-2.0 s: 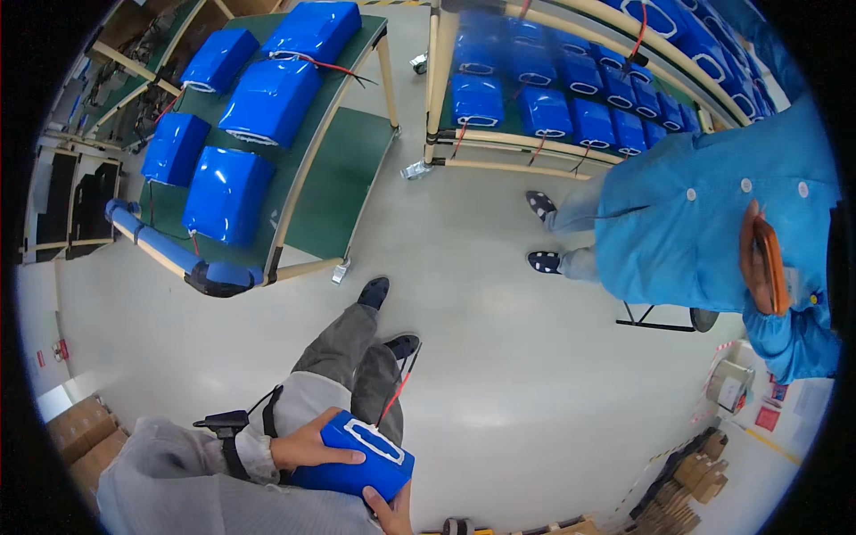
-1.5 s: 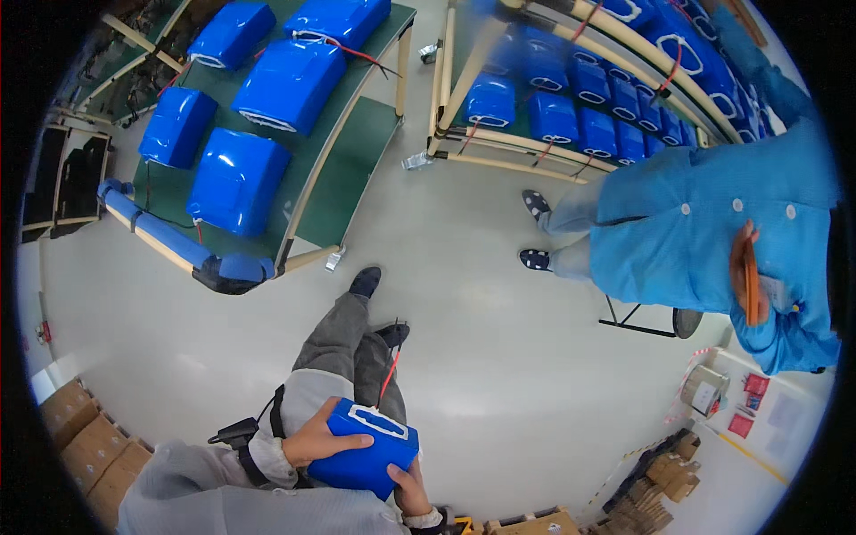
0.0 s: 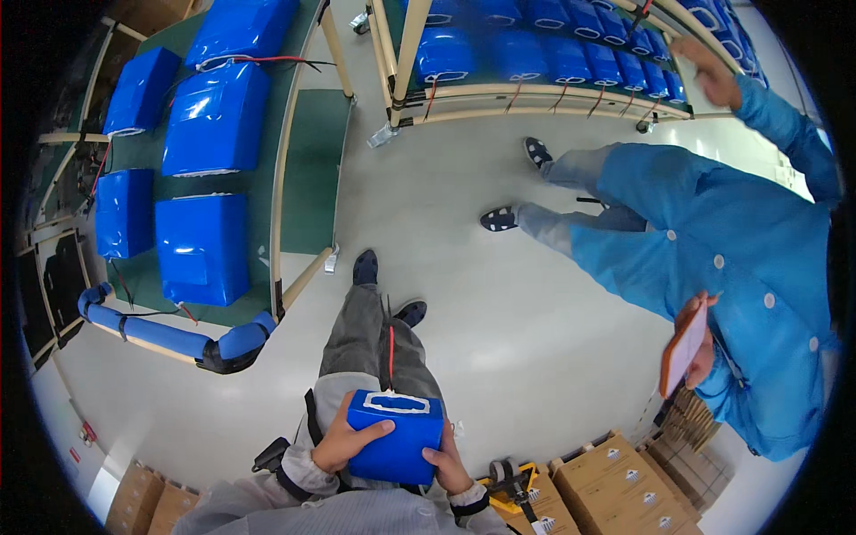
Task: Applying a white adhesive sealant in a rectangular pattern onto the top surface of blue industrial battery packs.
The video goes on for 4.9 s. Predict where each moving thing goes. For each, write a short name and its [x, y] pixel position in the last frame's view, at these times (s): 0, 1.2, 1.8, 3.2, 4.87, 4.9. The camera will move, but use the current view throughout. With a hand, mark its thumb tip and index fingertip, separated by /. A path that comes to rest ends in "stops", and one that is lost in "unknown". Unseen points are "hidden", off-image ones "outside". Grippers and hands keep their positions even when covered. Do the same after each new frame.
blue battery pack with red and black wires: [395, 437] [408, 442] [473, 500] [499, 526] [489, 528] [490, 528]
left hand: [390, 423]/[373, 397] [410, 428]/[385, 400] [479, 495]/[471, 449] [540, 515]/[527, 475] [533, 519]/[516, 477] [533, 519]/[517, 477]
right hand: [421, 449]/[432, 409] [437, 449]/[437, 411] [506, 511]/[515, 461] [575, 498]/[549, 486] [564, 497]/[538, 489] [564, 497]/[538, 489]

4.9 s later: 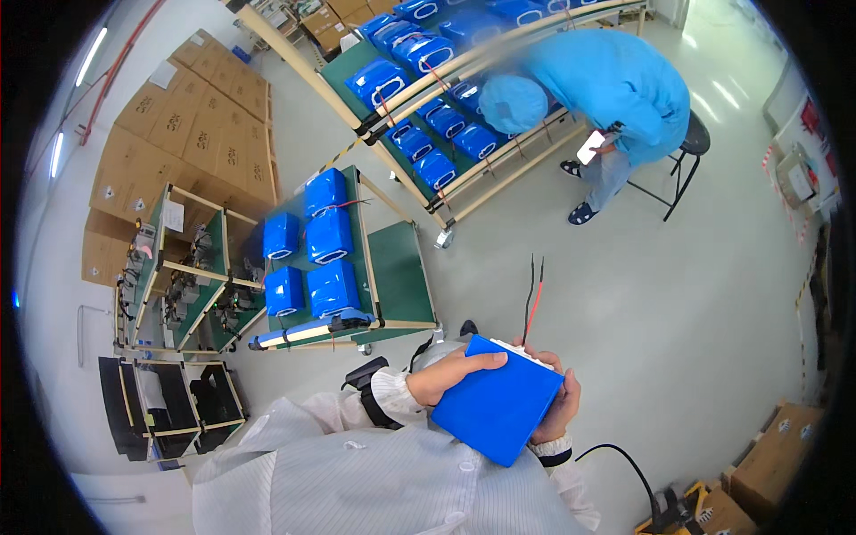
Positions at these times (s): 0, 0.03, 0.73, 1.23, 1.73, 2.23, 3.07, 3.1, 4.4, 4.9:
blue battery pack with red and black wires: [498, 400] [498, 400] [500, 397] [506, 395] [499, 394] [477, 386] [442, 360] [440, 359] [390, 329] [389, 329]
left hand: [505, 355]/[515, 353] [504, 355]/[515, 352] [506, 352]/[517, 352] [510, 350]/[527, 347] [491, 352]/[508, 343] [462, 342]/[483, 334] [419, 316]/[440, 308] [417, 314]/[440, 308] [348, 304]/[370, 295] [362, 315]/[370, 298]
right hand: [575, 368]/[533, 355] [575, 368]/[533, 355] [576, 365]/[535, 354] [582, 361]/[542, 352] [570, 348]/[530, 345] [543, 331]/[500, 333] [509, 304]/[466, 300] [507, 303]/[464, 299] [431, 259]/[412, 281] [403, 289]/[421, 283]

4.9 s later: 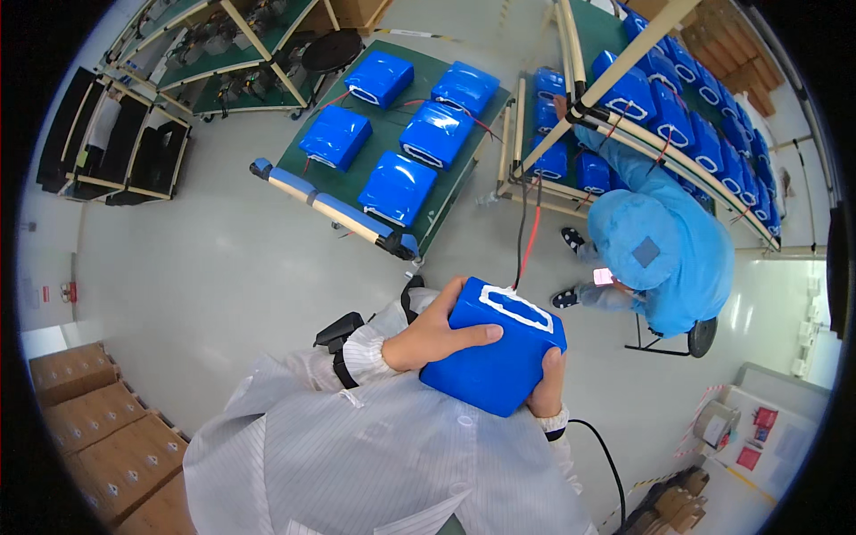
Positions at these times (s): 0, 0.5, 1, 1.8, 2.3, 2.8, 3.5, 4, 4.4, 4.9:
blue battery pack with red and black wires: [496, 348] [501, 353] [501, 359] [497, 364] [487, 397] [468, 466] [522, 497] [543, 496] stops
left hand: [499, 331]/[485, 288] [503, 342]/[491, 294] [470, 403]/[490, 298] [472, 405]/[487, 310] [481, 433]/[460, 362] [463, 491]/[440, 440] [517, 503]/[517, 475] [542, 502]/[544, 475] stops
right hand: [559, 351]/[534, 315] [534, 360]/[543, 325] [500, 405]/[550, 332] [497, 413]/[544, 337] [502, 427]/[518, 356] [485, 489]/[497, 435] [530, 514]/[555, 471] [554, 516]/[578, 471] [556, 515]/[577, 470] [556, 508]/[575, 466]

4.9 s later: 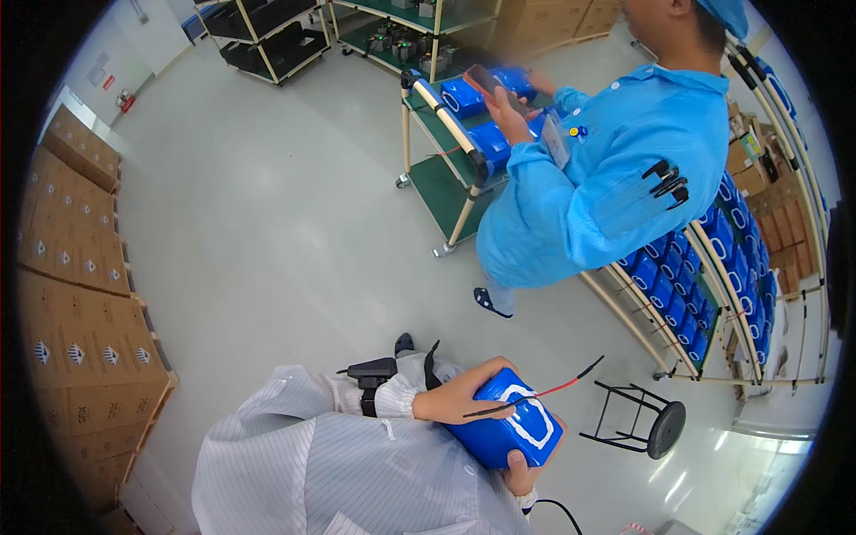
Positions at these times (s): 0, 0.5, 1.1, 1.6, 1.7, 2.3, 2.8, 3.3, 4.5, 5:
blue battery pack with red and black wires: [506, 420] [502, 421] [503, 419] [504, 415] [506, 415] [542, 409] [575, 340] [579, 280] [603, 266] [609, 273]
left hand: [514, 411]/[521, 381] [513, 410]/[516, 382] [518, 410]/[521, 381] [521, 403]/[522, 374] [523, 403]/[524, 375] [563, 384]/[550, 368] [560, 251]/[550, 253] [572, 252]/[577, 243] [600, 234]/[595, 225] [618, 261]/[618, 231]
right hand: [513, 451]/[542, 418] [513, 451]/[544, 417] [517, 449]/[548, 414] [524, 443]/[548, 406] [527, 440]/[550, 403] [555, 428]/[574, 389] [598, 355]/[601, 332] [600, 291]/[601, 279] [638, 267]/[615, 253] [635, 257]/[592, 252]

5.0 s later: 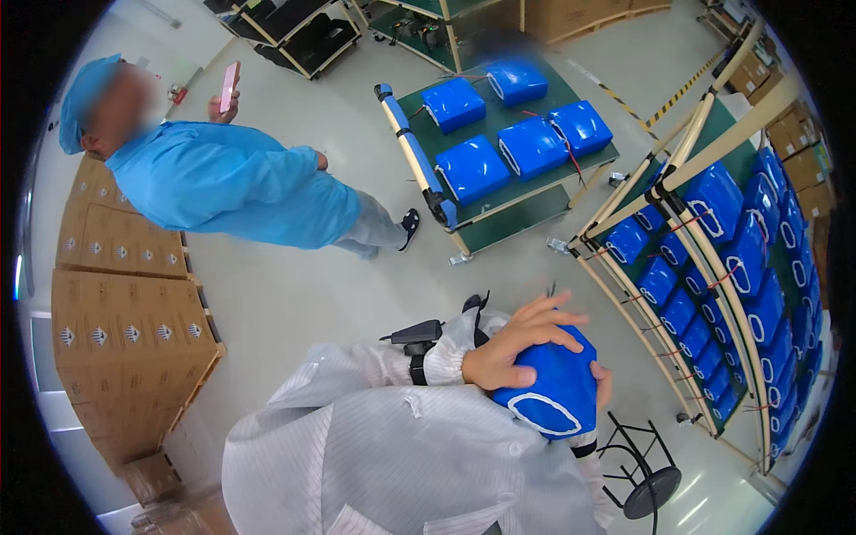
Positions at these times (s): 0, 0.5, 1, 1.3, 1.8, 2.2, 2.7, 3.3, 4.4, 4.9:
left hand: [530, 394]/[575, 333] [507, 428]/[578, 347] [523, 407]/[560, 327] [527, 419]/[567, 336] [527, 429]/[558, 346] [528, 432]/[563, 348] stops
right hand: [600, 361]/[558, 334] [609, 347]/[564, 331] [613, 357]/[565, 344] [611, 379]/[578, 361] [651, 422]/[656, 393] [536, 433]/[557, 437] [538, 435]/[555, 438] [527, 446]/[557, 439] [521, 444]/[557, 434] [544, 434]/[572, 435]

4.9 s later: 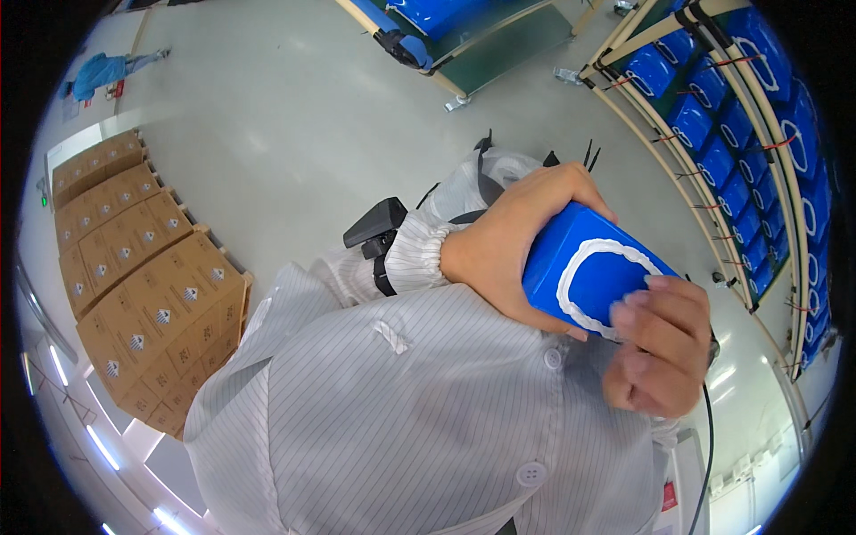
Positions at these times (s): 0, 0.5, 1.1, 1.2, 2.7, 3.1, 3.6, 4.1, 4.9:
blue battery pack with red and black wires: [602, 274] [602, 269] [604, 265] [604, 266] [601, 277] [594, 272] [594, 261] [590, 289] [603, 231]
left hand: [567, 330]/[611, 215] [568, 325]/[608, 208] [566, 320]/[607, 205] [565, 320]/[606, 205] [561, 328]/[607, 210] [553, 325]/[596, 205] [558, 322]/[593, 195] [548, 342]/[604, 232] [611, 162]/[591, 144]
right hand: [588, 350]/[626, 359] [558, 356]/[599, 343] [555, 353]/[596, 339] [554, 352]/[595, 338] [605, 350]/[646, 341] [695, 286]/[723, 261] [602, 350]/[643, 220] [594, 365]/[648, 253] [683, 234]/[651, 199]

